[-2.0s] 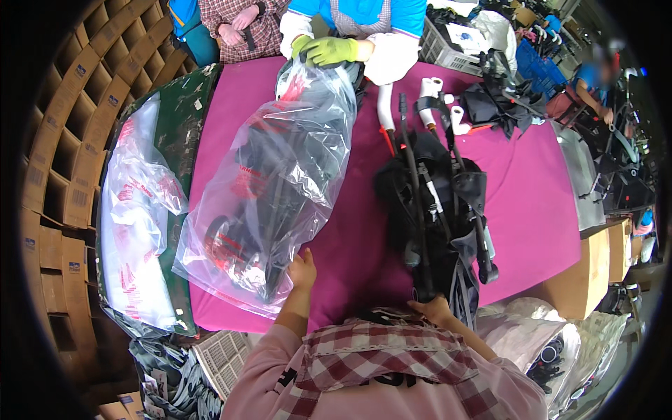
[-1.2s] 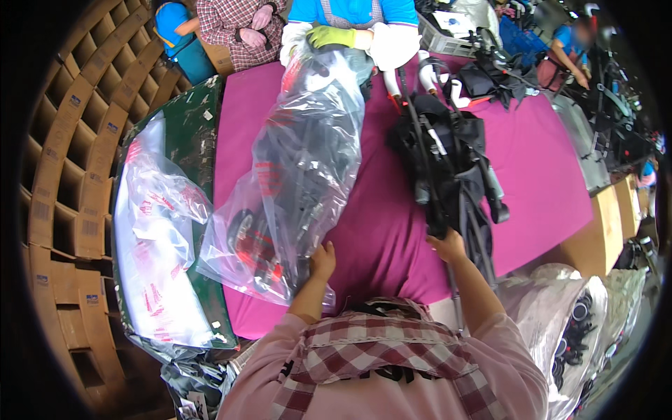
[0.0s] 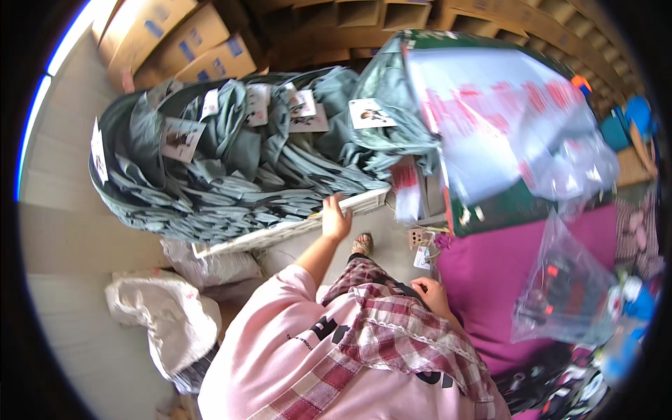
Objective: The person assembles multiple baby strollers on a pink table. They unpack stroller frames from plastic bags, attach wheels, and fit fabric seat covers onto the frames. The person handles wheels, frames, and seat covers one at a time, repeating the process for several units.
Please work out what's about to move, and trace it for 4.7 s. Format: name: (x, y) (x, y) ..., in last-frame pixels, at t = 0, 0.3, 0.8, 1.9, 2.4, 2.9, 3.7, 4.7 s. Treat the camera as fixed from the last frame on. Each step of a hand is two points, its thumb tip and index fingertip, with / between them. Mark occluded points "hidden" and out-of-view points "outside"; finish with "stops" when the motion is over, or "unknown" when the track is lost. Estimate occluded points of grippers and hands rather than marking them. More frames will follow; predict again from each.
gray-green fabric stroller canopy: (391, 105) (391, 105) (382, 105) (586, 371) (520, 406) (538, 391) (554, 405) (554, 405)
left hand: (347, 210)/(339, 195) (313, 179)/(316, 164) (407, 165)/(405, 154) (631, 325)/(636, 301) (556, 298)/(553, 304) (560, 302)/(570, 282) (549, 358)/(562, 361) (556, 361)/(569, 351)
right hand: (412, 285)/(413, 284) (392, 253)/(392, 252) (406, 282)/(411, 279) (536, 407)/(549, 378) outside outside outside outside

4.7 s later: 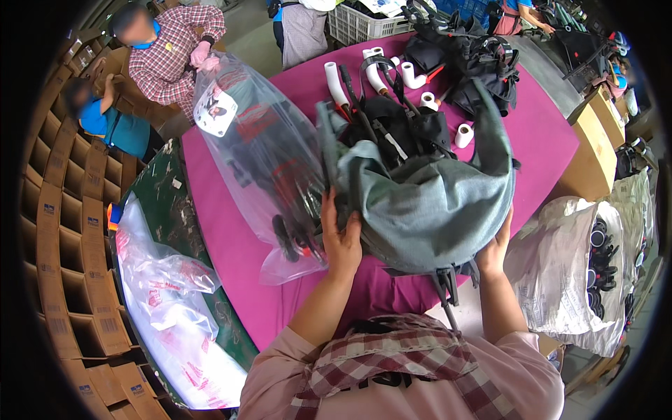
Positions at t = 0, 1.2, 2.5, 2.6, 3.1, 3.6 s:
gray-green fabric stroller canopy: (422, 208) (401, 97) stops
white sack of wheels: (572, 268) (572, 268) (581, 272) (582, 274) (582, 282) (557, 295)
left hand: (355, 216)/(334, 191) (329, 290)/(332, 281) (575, 254)/(571, 225) (568, 254)/(560, 228) (548, 270)/(540, 269) (492, 300)/(484, 305)
right hand: (479, 221)/(501, 193) (480, 203)/(484, 197) (550, 291)/(552, 289) (546, 295)/(546, 295) (549, 308)/(546, 310) (504, 344)/(503, 341)

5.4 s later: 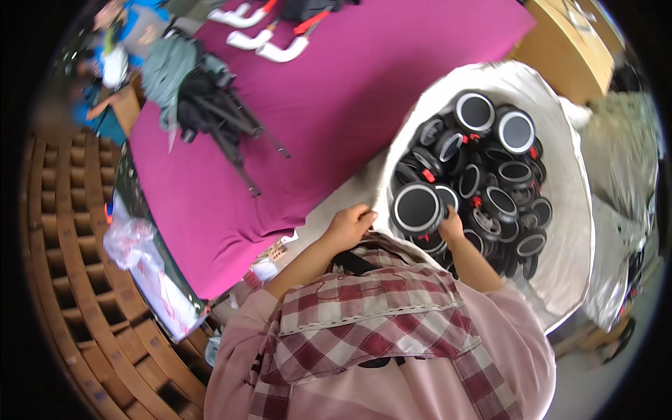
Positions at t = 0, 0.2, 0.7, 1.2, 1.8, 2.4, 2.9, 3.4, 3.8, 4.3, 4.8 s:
folded black stroller frame: (210, 105) (210, 105) (210, 105) (210, 105) (210, 105) (210, 105) (210, 105) (174, 163) (168, 174) stops
white sack of wheels: (485, 189) (484, 136) stops
black wheel set with red brakes: (425, 210) (423, 210) (438, 193) (231, 156) (257, 162) (181, 226) (198, 223) (187, 226) stops
clear plastic bag with red print: (130, 244) (130, 244) (130, 244) (130, 244) (130, 244) (130, 244) (130, 244) (130, 244) (130, 244) (130, 244) (152, 262)
left hand: (371, 215)/(367, 220) (342, 218)/(339, 215) (292, 203)/(290, 199) (241, 194)/(235, 181) (257, 198)/(244, 187) (186, 243)/(168, 228) (202, 235)/(188, 223) (204, 239)/(192, 232) (181, 262)/(166, 263) (185, 246)/(176, 243) (204, 288)/(205, 288)
right hand: (436, 209)/(442, 199) (437, 220)/(443, 203) (450, 190)/(456, 153) (283, 172)/(273, 152) (287, 128)/(303, 129) (223, 222)/(235, 214) (231, 215)/(235, 194) (208, 230)/(195, 217) (196, 225)/(184, 216) (187, 255)/(180, 252) (181, 252)/(173, 249)

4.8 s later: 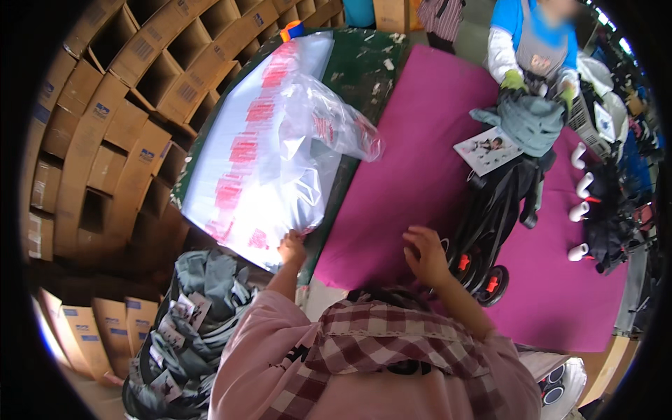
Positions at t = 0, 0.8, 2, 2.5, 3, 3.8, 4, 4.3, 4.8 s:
clear plastic bag with red print: (313, 152) (281, 207) (301, 333) (324, 351) outside (355, 334) (429, 318) (497, 247) (467, 188)
left hand: (303, 236)/(302, 235) (310, 242)/(292, 225) (296, 332)/(292, 326) (316, 372)/(324, 360) outside (331, 304)/(317, 266) (411, 256)/(397, 220) (471, 156)/(453, 134) (485, 86)/(466, 71)
right hand: (411, 248)/(411, 234) (394, 273)/(395, 260) (414, 337)/(425, 324) (345, 262)/(348, 255) unknown

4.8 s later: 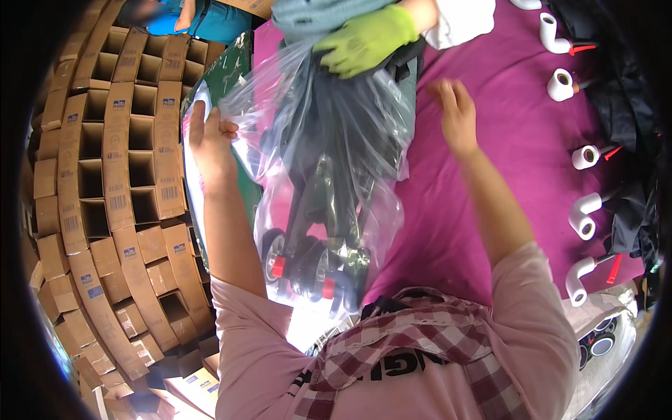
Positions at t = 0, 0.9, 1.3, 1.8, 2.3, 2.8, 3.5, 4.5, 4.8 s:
folded black stroller frame: (341, 147) (341, 147) (333, 147) (331, 171) stops
clear plastic bag with red print: (320, 178) (325, 222) (326, 186) (318, 194) (347, 215) (342, 213) (347, 191) (370, 178) (346, 205)
left hand: (213, 111)/(207, 103) (250, 228)/(246, 215) (264, 214)/(266, 216) (226, 90)/(230, 96) (263, 233)/(259, 219) (285, 166)/(276, 125) (275, 47)/(268, 37) (230, 197)/(218, 182) (293, 138)/(299, 111)
right hand: (444, 83)/(432, 85) (410, 193)/(407, 196) (366, 244)/(369, 229) (375, 213)/(381, 217) (430, 225)/(413, 224) (400, 232)/(396, 225) (403, 232)/(399, 230) (440, 173)/(443, 178) (458, 211)/(457, 214)

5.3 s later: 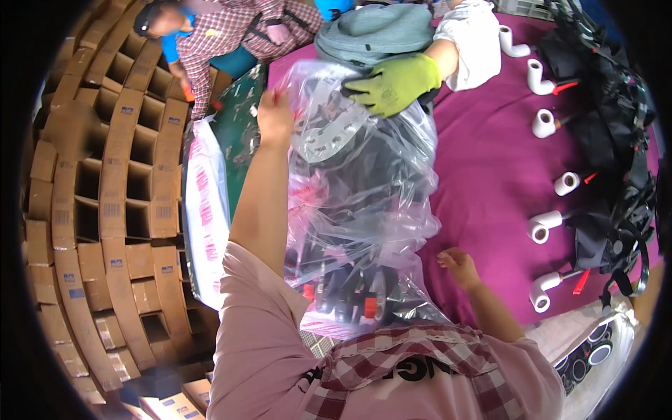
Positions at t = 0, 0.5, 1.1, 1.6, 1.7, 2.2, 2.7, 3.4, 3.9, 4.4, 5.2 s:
clear plastic bag with red print: (357, 199) (319, 162) stops
folded black stroller frame: (611, 231) (611, 231) (611, 231) (611, 231) (611, 231) (565, 251) (560, 250) (558, 260) (568, 273) (544, 254) (477, 231)
left hand: (282, 95)/(281, 96) (297, 195)/(295, 159) (320, 274)/(329, 264) (342, 281)/(347, 271) (334, 282)/(339, 271) (504, 301)/(515, 288) (488, 258)/(498, 249) (483, 245)/(488, 236) (444, 244)/(441, 224) (420, 307)/(424, 298) (311, 232)/(310, 223)
right hand: (443, 256)/(441, 258) (528, 271)/(538, 266) (538, 255)/(537, 259) (539, 274)/(533, 280) (531, 280)/(526, 284) (438, 339)/(450, 339) (442, 331)/(454, 325) (433, 309)/(440, 308) (580, 272)/(592, 268) (599, 258)/(594, 260) (522, 316)/(515, 317)

